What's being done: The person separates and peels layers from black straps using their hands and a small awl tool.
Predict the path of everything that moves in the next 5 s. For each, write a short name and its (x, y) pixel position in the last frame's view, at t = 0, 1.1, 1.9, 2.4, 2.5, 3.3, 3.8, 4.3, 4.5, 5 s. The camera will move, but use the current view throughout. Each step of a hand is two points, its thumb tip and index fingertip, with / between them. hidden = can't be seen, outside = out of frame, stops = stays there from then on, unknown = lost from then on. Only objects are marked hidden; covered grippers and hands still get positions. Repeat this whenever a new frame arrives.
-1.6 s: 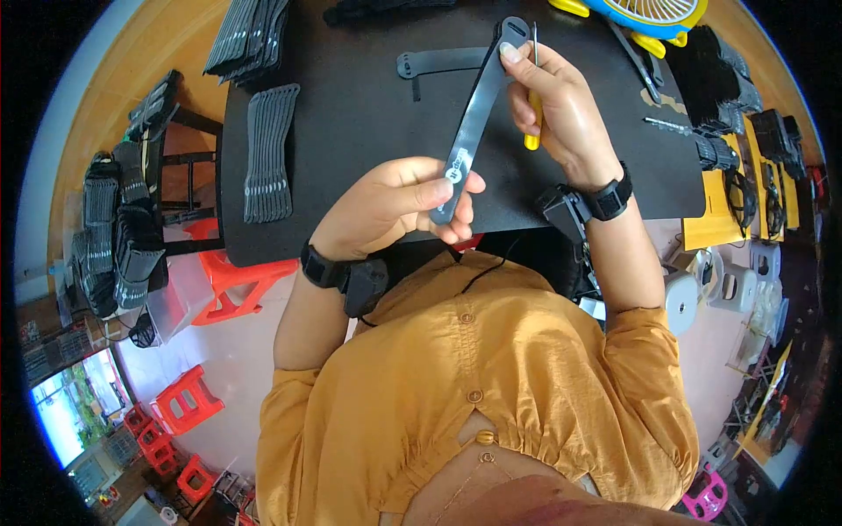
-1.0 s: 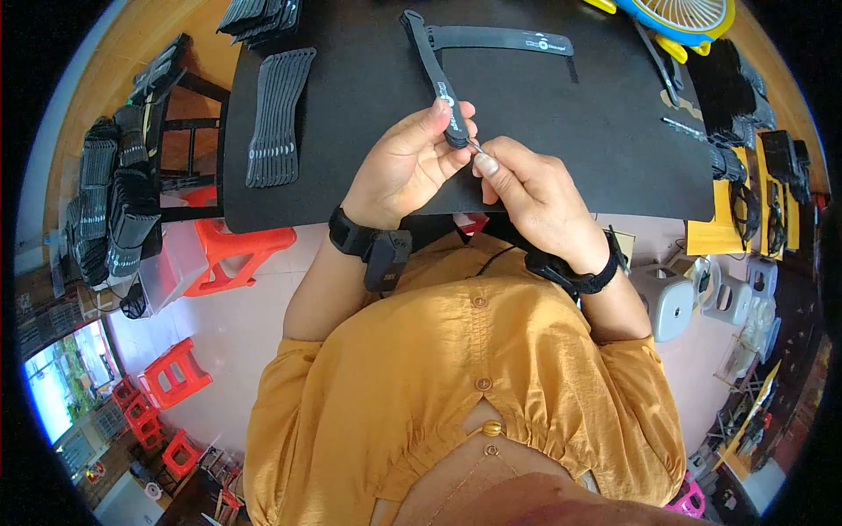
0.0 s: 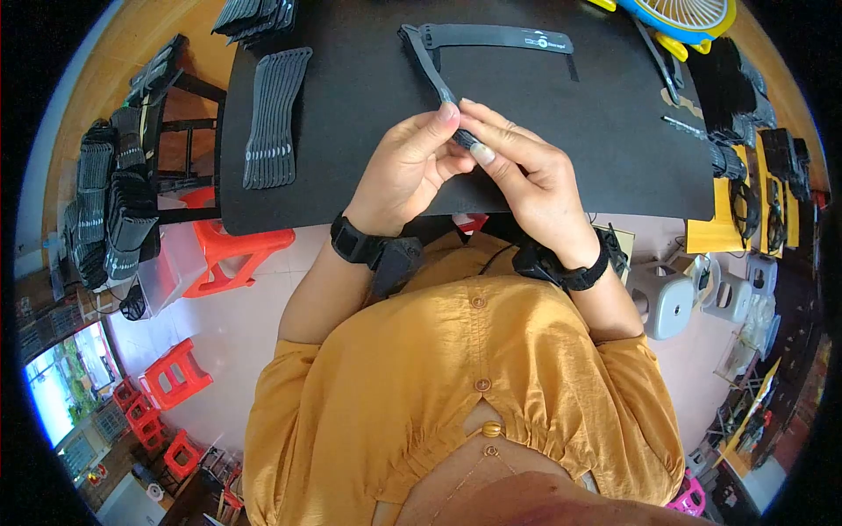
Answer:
yellow-handled awl: (474, 145) (531, 173) (581, 121) (542, 156) (531, 187) (642, 160) (639, 105) (618, 60) (604, 54) (606, 57)
bundle of black straps: (435, 82) (456, 93) (523, 106) (483, 100) (487, 108) (346, 123) (469, 100) (420, 30) stops
black strap with white logo: hidden hidden (536, 108) (511, 151) (504, 146) (575, 133) (533, 114) (508, 61) (496, 55) (499, 54)
left hand: (437, 105)/(464, 120) (456, 158)/(456, 191) (480, 195)/(472, 194) (482, 149)/(492, 125) (499, 156)/(501, 147) (410, 130)/(438, 119) (479, 119)/(468, 113) (438, 57)/(435, 62) (430, 44)/(418, 51) (429, 45)/(408, 52)
right hand: (482, 150)/(463, 118) (475, 174)/(473, 139) (564, 81)/(545, 85) (493, 154)/(476, 137) (521, 128)/(490, 129) (664, 119)/(631, 99) (596, 86)/(582, 77) (580, 51)/(575, 54) (570, 52)/(566, 54) (571, 54)/(577, 65)

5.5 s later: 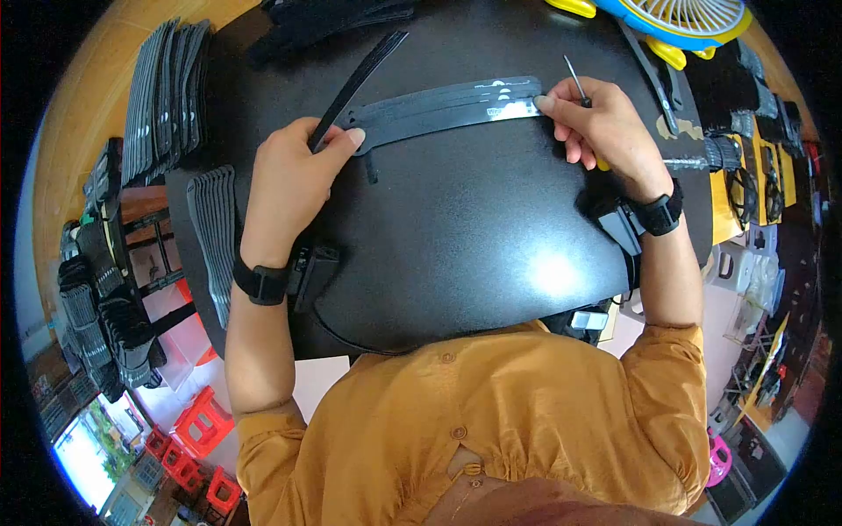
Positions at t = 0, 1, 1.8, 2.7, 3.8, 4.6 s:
yellow-handled awl: (587, 105) (542, 200) (428, 320) (429, 329) (437, 335) (426, 332)
bundle of black straps: (334, 112) (445, 160) (344, 246) (368, 244) (376, 273) (368, 296)
left hand: (357, 134)/(335, 147) (415, 204)/(440, 207) (365, 303)/(410, 276) (370, 294)/(418, 274) (387, 304)/(428, 292) (404, 332)/(407, 338)
right hand: (545, 101)/(551, 113) (473, 203)/(469, 176) (449, 336)/(450, 330) (447, 344)/(447, 336) (455, 332)/(431, 318) (436, 341)/(411, 316)

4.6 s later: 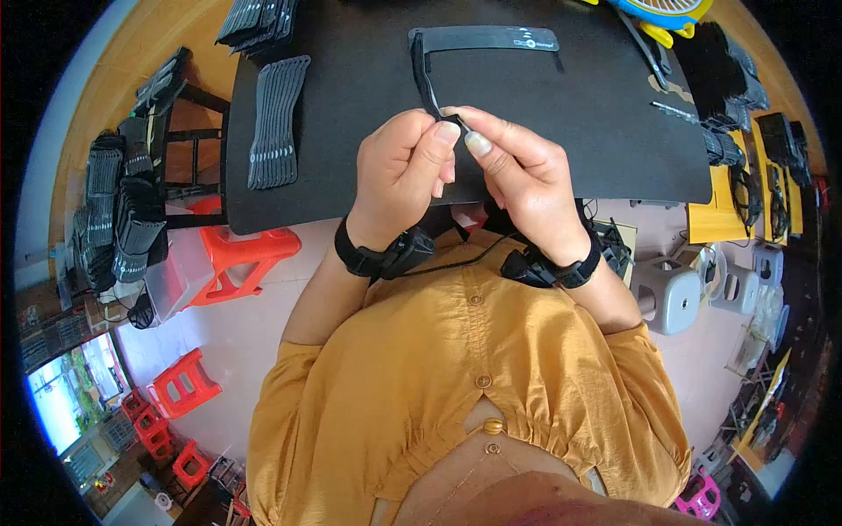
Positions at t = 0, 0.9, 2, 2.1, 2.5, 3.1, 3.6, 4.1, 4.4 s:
yellow-handled awl: (467, 133) (562, 93) (566, 116) (546, 125) (612, 83) (595, 55) (589, 55) stops
bundle of black straps: (426, 89) (493, 88) (387, 96) (448, 101) (440, 87) (405, 35) stops
black strap with white logo: hidden (507, 86) (535, 96) (532, 113) (515, 92) (492, 54) (485, 52) stops
left hand: (448, 131)/(447, 153) (450, 171)/(449, 179) (413, 100)/(433, 129) (469, 118)/(471, 134) (454, 115)/(450, 121) (428, 44)/(420, 65) (419, 46)/(397, 57) stops
right hand: (475, 145)/(457, 114) (523, 66)/(509, 68) (527, 107)/(530, 97) (497, 117)/(497, 107) (563, 72)/(559, 74) (558, 51)/(557, 55) (556, 51)/(561, 60) stops

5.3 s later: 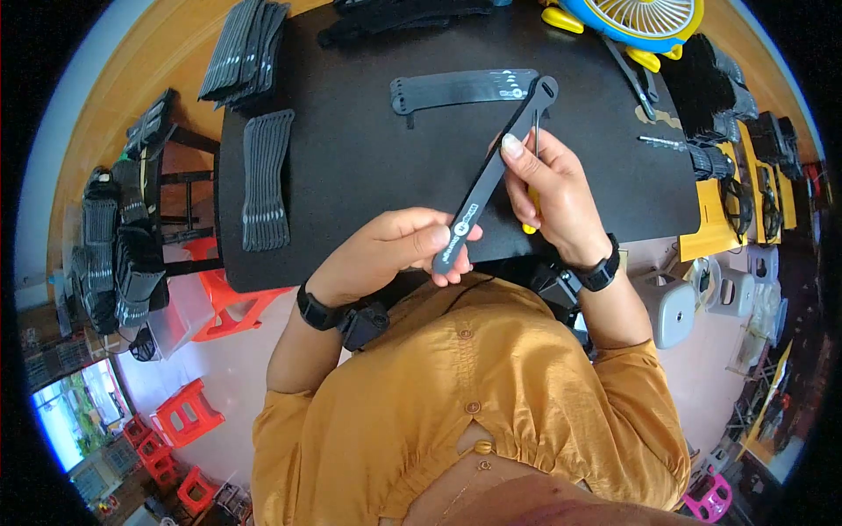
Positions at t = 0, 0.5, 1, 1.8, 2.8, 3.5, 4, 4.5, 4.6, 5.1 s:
yellow-handled awl: (534, 187) (458, 199) (448, 218) (458, 224) (458, 218) (433, 221) (452, 242) (429, 228) (426, 227) (417, 218)
bundle of black straps: (491, 174) (402, 137) (411, 139) hidden (394, 152) (379, 174) (377, 182) (384, 187) (375, 195) (372, 190)
left hand: (448, 227)/(474, 231) (408, 186)/(442, 176) (405, 181)/(443, 171) unknown
right hand: (509, 142)/(506, 164) (475, 213)/(472, 218) (463, 236)/(464, 238) (470, 236)/(473, 240) (468, 226)/(444, 196) (444, 231)/(423, 201) (442, 220)/(418, 196) (438, 230)/(418, 202) (437, 234)/(415, 206) (424, 234)/(401, 212)

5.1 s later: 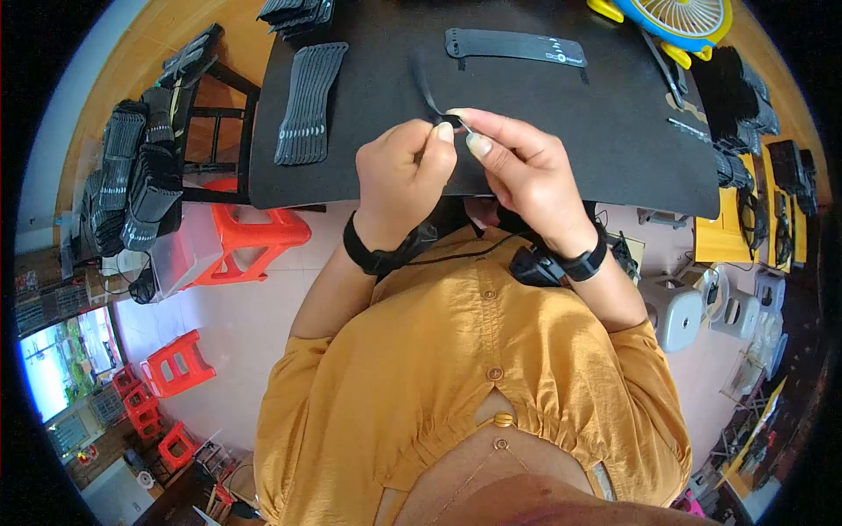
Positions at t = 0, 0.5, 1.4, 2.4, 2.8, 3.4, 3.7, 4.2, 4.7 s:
yellow-handled awl: (468, 131) (515, 153) hidden (507, 154) (660, 135) (637, 115) (639, 84) (617, 72) (615, 73)
bundle of black straps: (429, 100) (459, 64) (473, 72) (468, 140) (391, 129) (453, 91) (437, 35) stops
black strap with white logo: hidden hidden (467, 104) (497, 126) (637, 99) (539, 107) (529, 66) (518, 70) (517, 70)
left hand: (443, 136)/(434, 156) (444, 143)/(445, 153) (464, 138)/(470, 121) (492, 147)/(491, 135) (412, 128)/(428, 148) (486, 114)/(479, 110) (470, 53)/(460, 57) (461, 55)/(442, 62) (462, 56)/(441, 63)
right hand: (474, 147)/(454, 125) (465, 143)/(462, 120) (456, 146)/(454, 100) (511, 92)/(496, 102) (703, 95)/(681, 83) (611, 88)/(595, 80) (606, 66)/(601, 73) (587, 68)/(593, 78) (587, 66)/(592, 78)

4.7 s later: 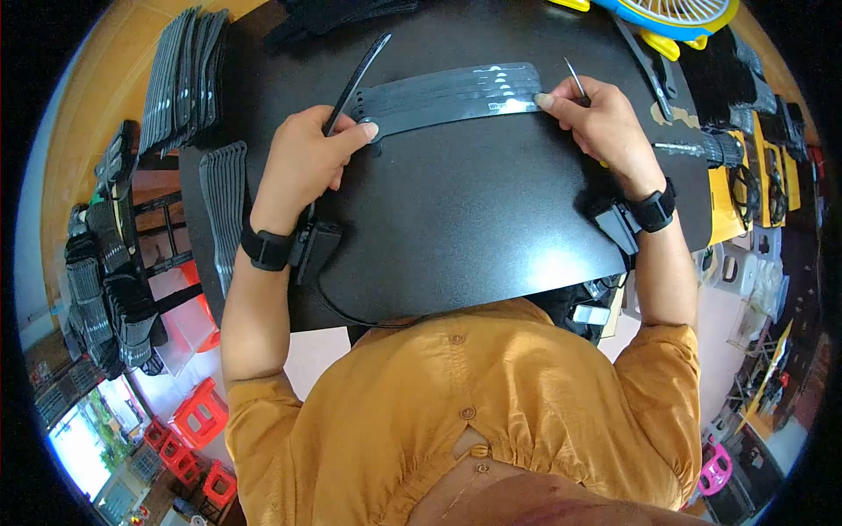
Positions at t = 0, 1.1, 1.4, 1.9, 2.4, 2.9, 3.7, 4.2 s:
yellow-handled awl: (584, 101) (701, 343) (659, 323) (585, 290) (519, 263) (502, 246) (404, 236) (412, 238)
bundle of black straps: (335, 114) (331, 119) (374, 229) (362, 272) (442, 237) (380, 156) (319, 121) (316, 141)
left hand: (374, 130)/(353, 141) (337, 129)/(357, 162) (379, 230)/(396, 247) (361, 280)/(398, 279) (396, 267)/(456, 266) (391, 288)/(433, 263) (339, 200)/(391, 178) (350, 208)/(393, 183)
right hand: (544, 99)/(553, 109) (751, 317)/(664, 323) outside outside (471, 199)/(478, 224) (459, 131)/(442, 145) (421, 257)/(425, 253) (414, 251)/(419, 235)

